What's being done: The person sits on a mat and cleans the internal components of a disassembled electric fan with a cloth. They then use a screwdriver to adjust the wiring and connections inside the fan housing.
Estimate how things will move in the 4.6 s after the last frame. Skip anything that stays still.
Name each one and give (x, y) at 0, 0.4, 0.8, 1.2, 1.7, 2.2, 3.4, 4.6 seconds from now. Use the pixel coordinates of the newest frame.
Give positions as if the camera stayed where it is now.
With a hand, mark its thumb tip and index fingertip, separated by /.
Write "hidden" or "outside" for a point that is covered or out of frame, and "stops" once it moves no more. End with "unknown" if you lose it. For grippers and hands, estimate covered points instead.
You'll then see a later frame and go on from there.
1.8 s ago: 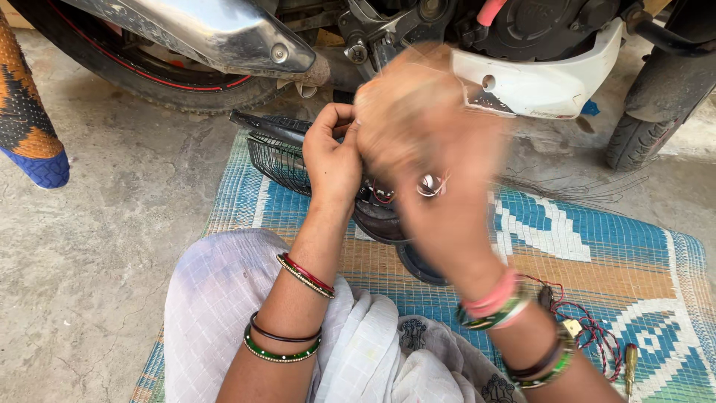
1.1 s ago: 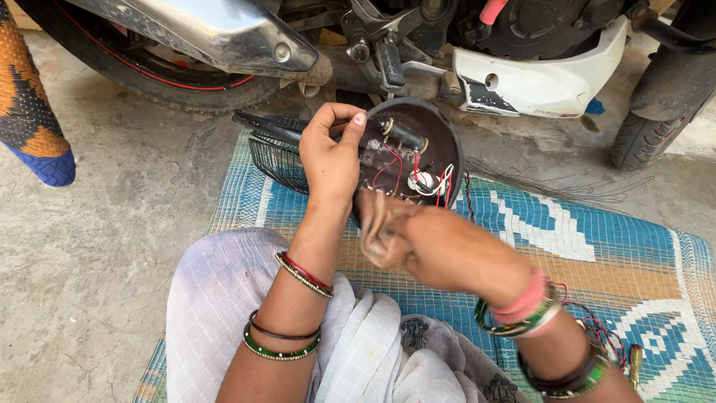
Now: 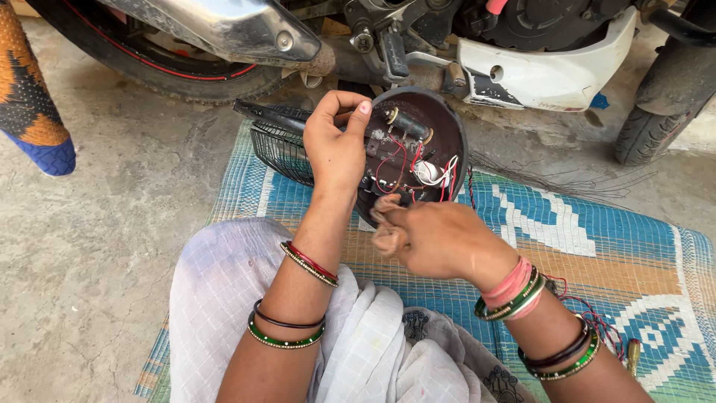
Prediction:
table fan with open round base housing: (408, 154) (405, 155) (405, 157) (404, 153) (408, 151) (405, 151) (422, 162) (424, 157)
brown cleaning cloth: (388, 225) (394, 228) (368, 230) (447, 236) (403, 226) (443, 222) (448, 287) (448, 287)
left hand: (367, 105)/(366, 106) (366, 106)/(364, 107) (364, 105)/(361, 107) (363, 102)/(362, 104) (367, 102)/(363, 103) (364, 100)/(361, 100) (382, 110)/(379, 111) (384, 104)/(381, 104)
right hand: (398, 248)/(395, 229) (405, 253)/(397, 215) (368, 259)/(355, 227) (434, 246)/(475, 249) (426, 249)/(426, 235) (466, 237)/(461, 216) (464, 265)/(460, 245) (465, 250)/(461, 239)

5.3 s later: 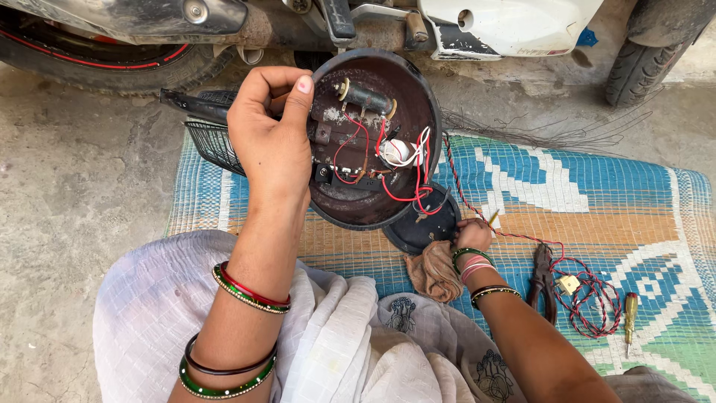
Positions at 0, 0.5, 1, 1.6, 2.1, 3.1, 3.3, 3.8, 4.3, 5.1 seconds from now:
table fan with open round base housing: (370, 140) (369, 140) (368, 140) (369, 141) (369, 140) (368, 142) (366, 142) (361, 140) (361, 149) (361, 152)
brown cleaning cloth: (433, 272) (433, 272) (433, 272) (433, 272) (433, 272) (433, 272) (433, 272) (434, 275) (404, 48) (374, 69)
round black cover plate: (422, 221) (422, 221) (419, 213) (445, 187) (417, 222) (401, 224) stops
right hand: (470, 223)/(463, 223) (447, 231)/(461, 234) (448, 214)/(450, 208) (469, 199)/(466, 193) (454, 211)/(447, 209) (455, 222)/(454, 222) (453, 226)/(447, 228) (426, 264)/(426, 253) (432, 76)/(438, 37) (410, 73)/(389, 41)

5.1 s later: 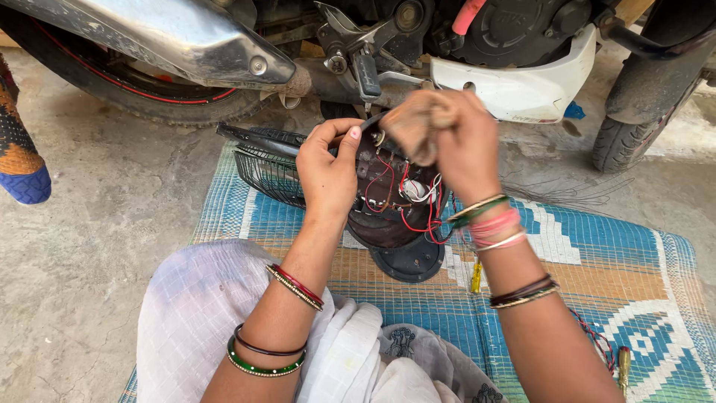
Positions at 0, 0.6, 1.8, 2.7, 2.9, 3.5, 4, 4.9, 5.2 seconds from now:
table fan with open round base housing: (394, 185) (389, 177) (382, 171) stops
brown cleaning cloth: (414, 123) (443, 167) (463, 180) (395, 276) stops
left hand: (357, 129)/(359, 125) (347, 125)/(352, 121) (333, 117)/(338, 114) (335, 117)/(340, 114) (337, 117)/(341, 114) (339, 120)/(343, 117) (339, 120)/(343, 117) (334, 119)/(338, 115) (334, 118)/(338, 116)
right hand: (439, 127)/(425, 102) (462, 155)/(454, 144) (465, 179)/(449, 162) (447, 174)/(441, 161) (450, 169)/(442, 161) (448, 173)/(440, 152) (441, 169)/(432, 156) (441, 171)/(436, 161) (440, 170)/(440, 154)

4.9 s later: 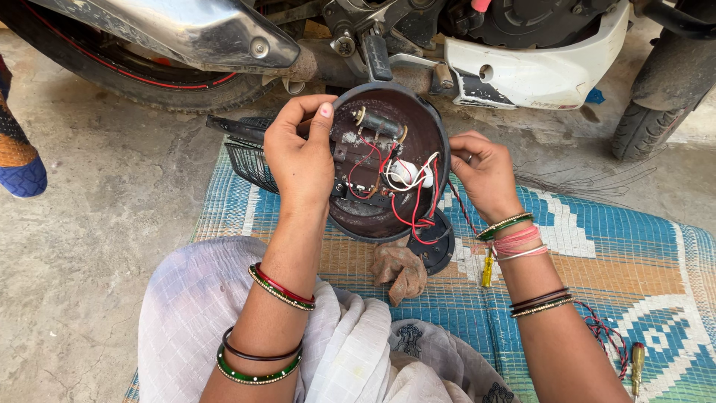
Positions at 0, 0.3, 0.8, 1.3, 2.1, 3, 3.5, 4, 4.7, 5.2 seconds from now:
right hand: (445, 160)/(440, 150) (445, 159)/(445, 143) (450, 207)/(434, 181) (428, 204)/(424, 186) (420, 203)/(426, 193) (416, 206)/(437, 197) (464, 151)/(461, 135) (454, 160)/(449, 150) (448, 161)/(445, 142) (434, 203)/(436, 192)

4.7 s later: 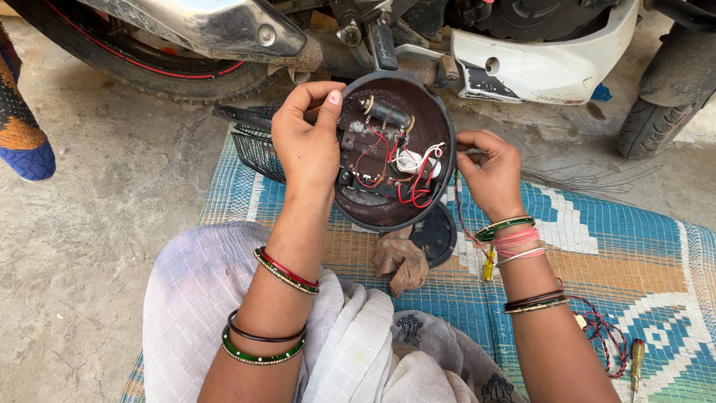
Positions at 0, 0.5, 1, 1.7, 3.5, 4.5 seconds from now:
right hand: (454, 154)/(452, 135) (439, 195)/(442, 184) (428, 189)/(438, 181) (393, 186)/(405, 184) (474, 277)/(479, 271) (466, 278)/(473, 276)

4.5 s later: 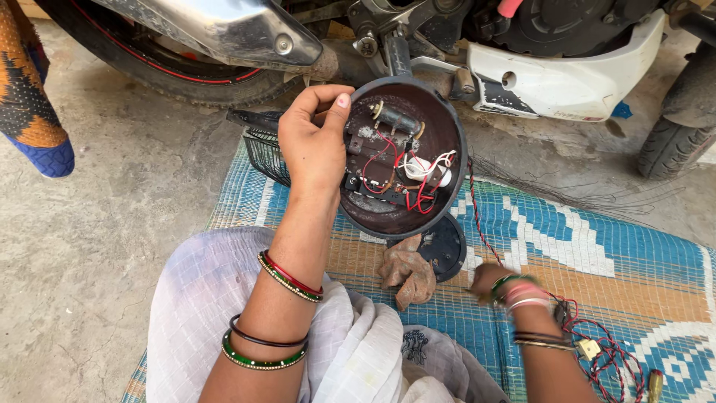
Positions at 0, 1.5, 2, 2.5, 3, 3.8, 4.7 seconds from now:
small yellow screwdriver: hidden (437, 191) (437, 190) (433, 193) (433, 190) (425, 189) (406, 190)
right hand: (475, 293)/(482, 292) (459, 190)/(458, 179) (459, 185)/(459, 177) (453, 184)/(453, 176) (458, 182)/(459, 175) (449, 182)/(452, 176) (443, 184)/(444, 174)

